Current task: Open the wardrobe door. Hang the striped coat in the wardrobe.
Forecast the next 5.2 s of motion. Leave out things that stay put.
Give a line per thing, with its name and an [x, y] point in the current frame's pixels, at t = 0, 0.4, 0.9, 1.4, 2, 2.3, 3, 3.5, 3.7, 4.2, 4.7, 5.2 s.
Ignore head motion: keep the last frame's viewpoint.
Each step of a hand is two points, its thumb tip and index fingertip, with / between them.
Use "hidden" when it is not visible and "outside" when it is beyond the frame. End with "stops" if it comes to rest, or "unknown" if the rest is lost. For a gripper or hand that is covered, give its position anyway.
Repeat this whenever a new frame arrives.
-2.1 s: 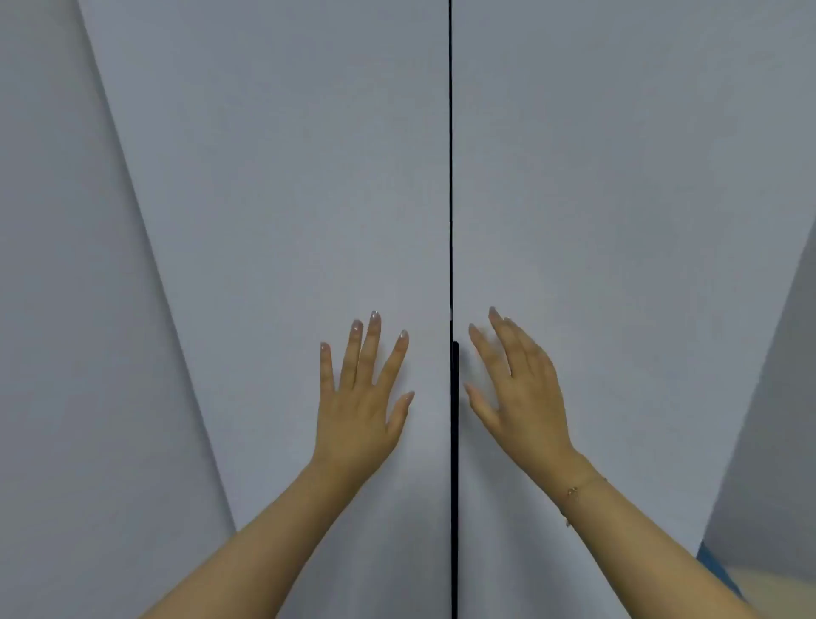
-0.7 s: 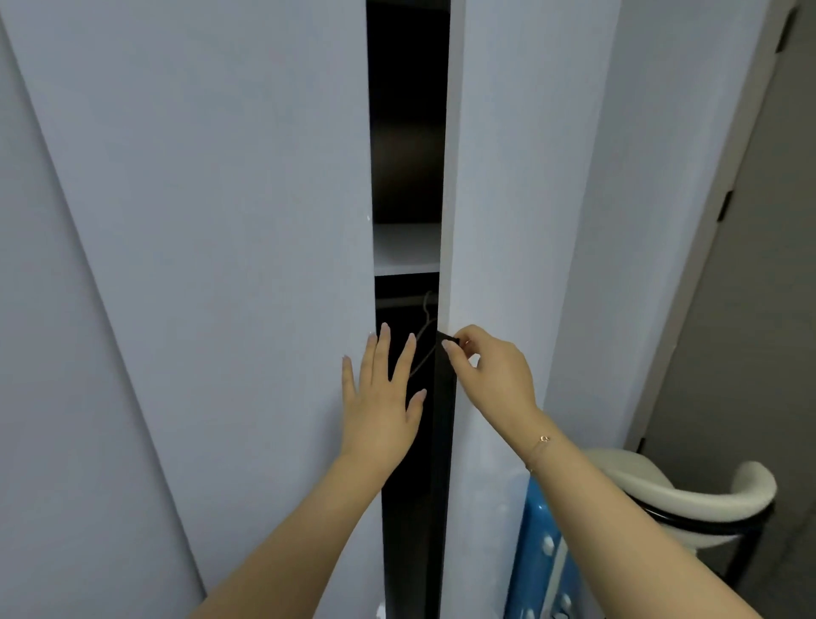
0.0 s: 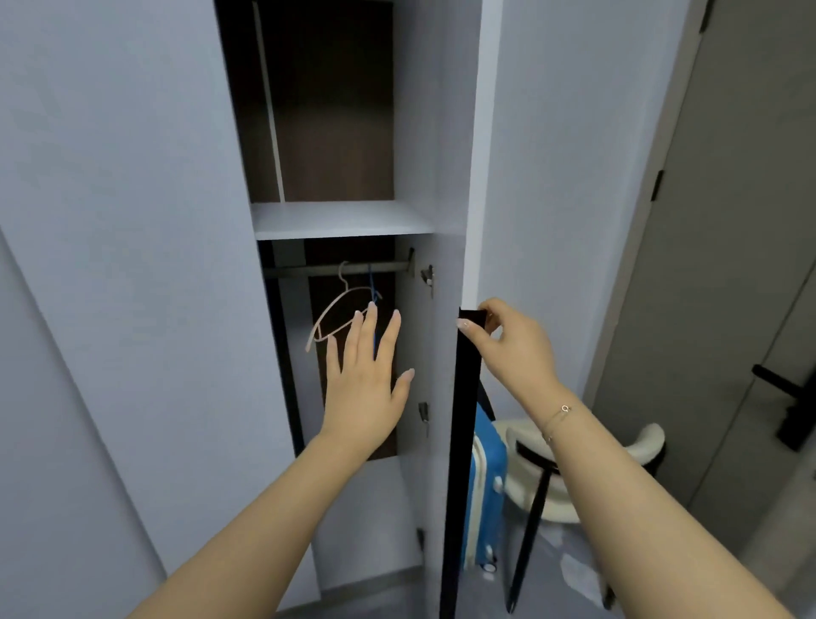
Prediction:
white wardrobe door with black handle: [456, 300] [478, 296] [384, 218] [384, 218] [384, 218] [384, 218] [384, 218] hidden hidden hidden hidden hidden
plain white wardrobe door: [153, 306] [153, 306] [153, 306] [153, 306] [163, 153] [87, 150] outside outside outside outside outside hidden
left hand: [408, 365]/[390, 309] [418, 354]/[405, 302] [299, 297]/[288, 253] [262, 215]/[234, 177] [245, 221]/[213, 172] [218, 227]/[167, 169] outside outside outside outside unknown
right hand: [461, 318]/[475, 321] [489, 335]/[521, 304] [325, 302]/[335, 246] [299, 250]/[305, 213] [277, 239]/[280, 211] [244, 249]/[247, 216] [72, 298]/[68, 246] [39, 330]/[31, 277] [66, 350]/[57, 300] [54, 482]/[20, 439] outside unknown

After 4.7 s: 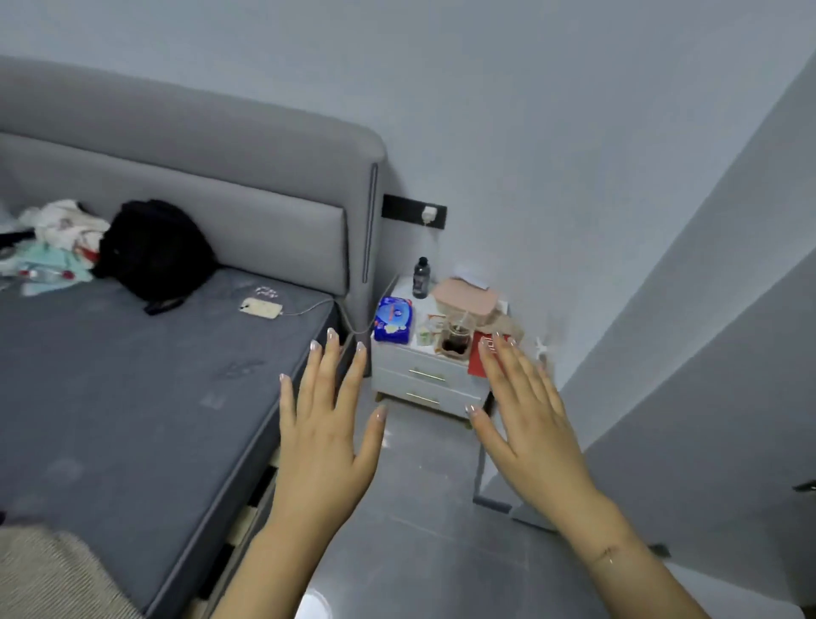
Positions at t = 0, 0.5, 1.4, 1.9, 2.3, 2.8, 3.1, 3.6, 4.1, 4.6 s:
beige striped coat: [54, 577] [54, 577] [54, 577] [23, 591] [33, 539] [64, 514] [54, 504] [89, 504] [101, 542] [28, 509]
left hand: [379, 408]/[363, 347] outside outside outside outside [5, 470]/[1, 517] outside [55, 476]/[54, 486] [6, 542]/outside outside
right hand: [472, 406]/[486, 340] [5, 457]/[5, 393] outside outside [44, 456]/[37, 464] [57, 442]/[40, 450] [69, 430]/[69, 448] [60, 441]/[73, 464] [32, 520]/[68, 486] outside

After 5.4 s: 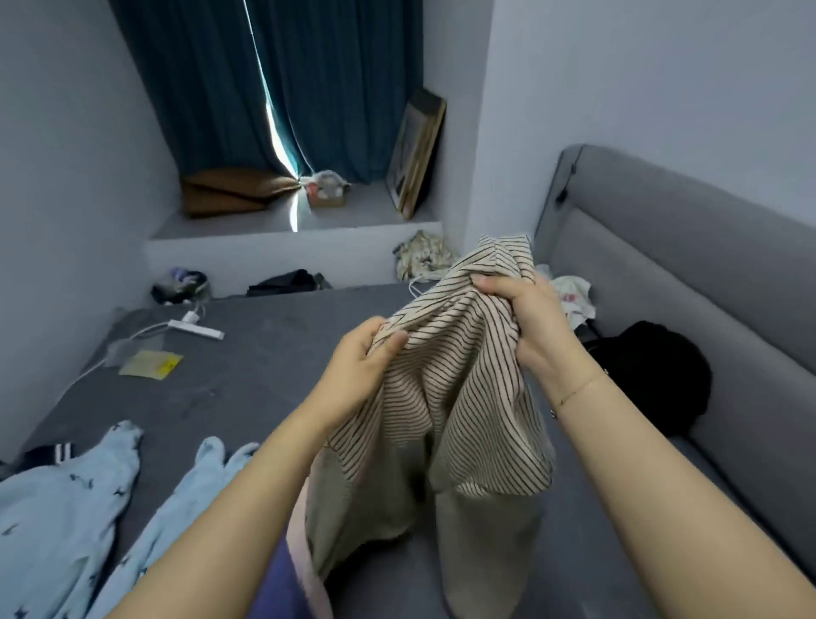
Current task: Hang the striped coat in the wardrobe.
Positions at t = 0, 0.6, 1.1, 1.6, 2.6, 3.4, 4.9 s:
beige striped coat: [446, 408] [527, 488] [509, 573] [506, 570] [519, 604] outside hidden
left hand: [406, 329]/[407, 341] [523, 517]/[522, 523] [495, 592]/[491, 571] outside outside outside unknown
right hand: [468, 290]/[475, 270] [578, 473]/[581, 456] [561, 604]/[553, 604] [568, 586]/[565, 594] outside outside unknown

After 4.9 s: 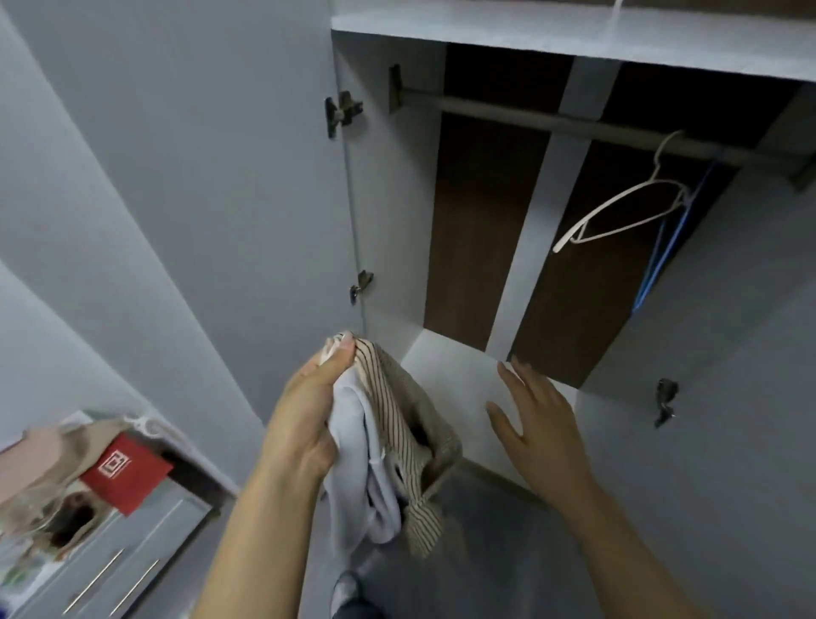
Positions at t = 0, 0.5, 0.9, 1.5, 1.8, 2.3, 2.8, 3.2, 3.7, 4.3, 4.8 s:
beige striped coat: [383, 440] [456, 276] [497, 264] [522, 256] [499, 277] [442, 317] [423, 296] [457, 275] [494, 294] [475, 291] [428, 278]
blue hanger: [666, 249] [666, 249] [660, 254] [693, 267] [646, 346] [558, 393] [519, 367] [515, 334] [530, 303] [552, 231] [506, 153]
left hand: [359, 337]/[368, 341] [471, 189]/[481, 189] [506, 185]/[512, 187] [536, 188]/[542, 197] [521, 198]/[528, 206] [477, 229]/[482, 233] [468, 197]/[466, 211] [494, 212]/[502, 223] [483, 238]/[487, 226] [498, 191]/[493, 206] [420, 135]/[443, 141]
right hand: [490, 404]/[499, 364] [603, 263]/[622, 250] [674, 205]/[701, 216] [730, 185]/[721, 209] [688, 269]/[677, 303] [585, 337]/[568, 352] [544, 319]/[526, 322] [524, 290]/[529, 302] [542, 255]/[537, 282] [572, 247]/[570, 229] [449, 318]/[449, 315]

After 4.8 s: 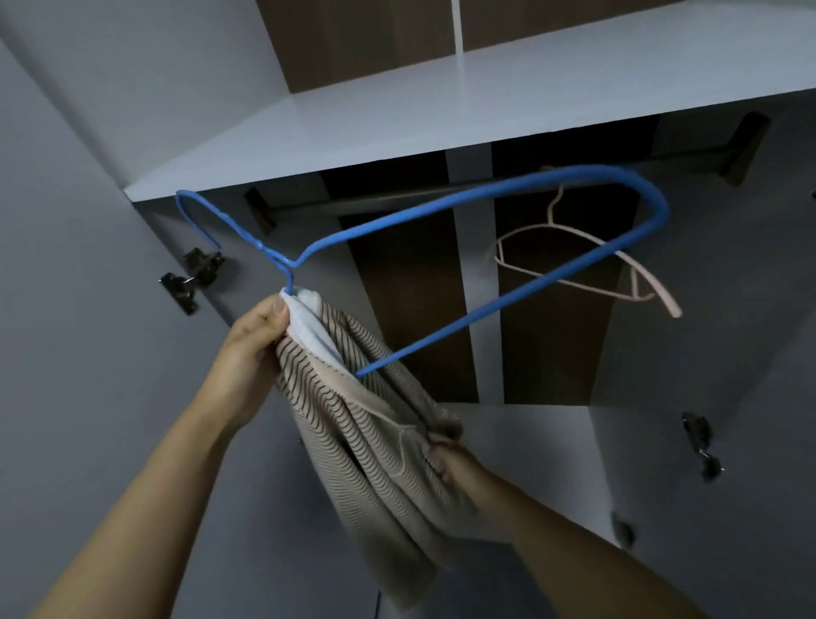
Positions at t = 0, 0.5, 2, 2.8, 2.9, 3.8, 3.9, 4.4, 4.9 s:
beige striped coat: [376, 440] [322, 482] [405, 297] outside [440, 11] [468, 139] [452, 157] [418, 196] [418, 196]
blue hanger: [408, 268] [324, 282] [445, 198] outside outside [472, 9] outside [476, 27] [476, 27]
left hand: [288, 301]/[319, 298] [220, 330]/[254, 323] [304, 140]/[321, 151] outside outside outside outside [435, 340]/[446, 291] [454, 357]/[462, 338]
right hand: [424, 450]/[424, 438] [368, 488]/[371, 437] outside outside outside [491, 8]/outside [488, 25]/outside [568, 341]/[592, 275] [673, 421]/[631, 420]

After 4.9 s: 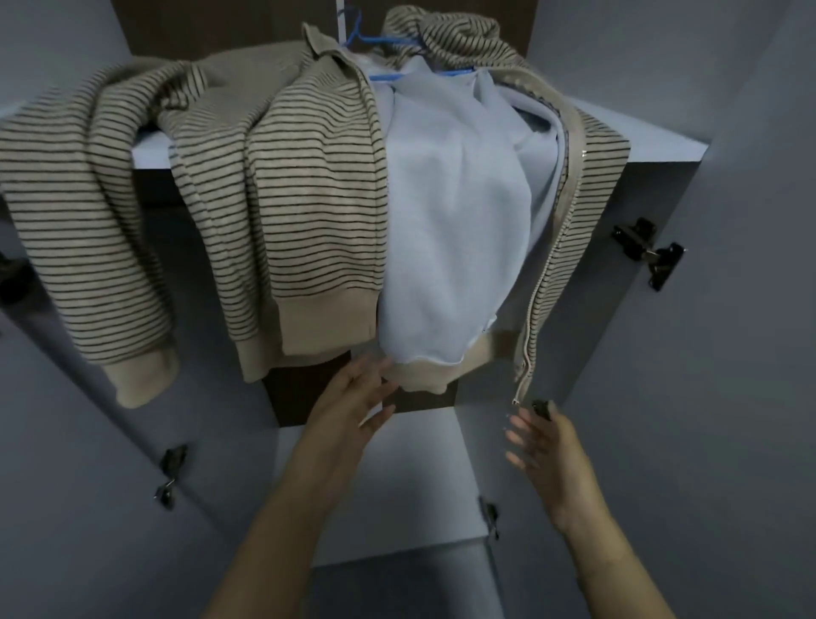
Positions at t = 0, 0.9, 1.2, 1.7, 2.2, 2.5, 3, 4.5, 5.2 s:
beige striped coat: [351, 198] [377, 229] [375, 221] [374, 224] [378, 221] [381, 219] [383, 214] [389, 217] [377, 212]
left hand: [375, 371]/[374, 351] [407, 362]/[420, 361] [415, 370]/[416, 351] [411, 378]/[417, 379] [422, 373]/[425, 374] [420, 384]/[417, 381] [396, 391]/[401, 388] [385, 227]/[400, 237] [411, 346]/[422, 353]
right hand: [543, 406]/[512, 410] [481, 442]/[469, 428] [442, 413]/[432, 408] [443, 405]/[429, 387] [448, 399]/[433, 386] [448, 392]/[438, 382] [448, 367]/[431, 371] [434, 400]/[431, 445] [452, 375]/[450, 403]

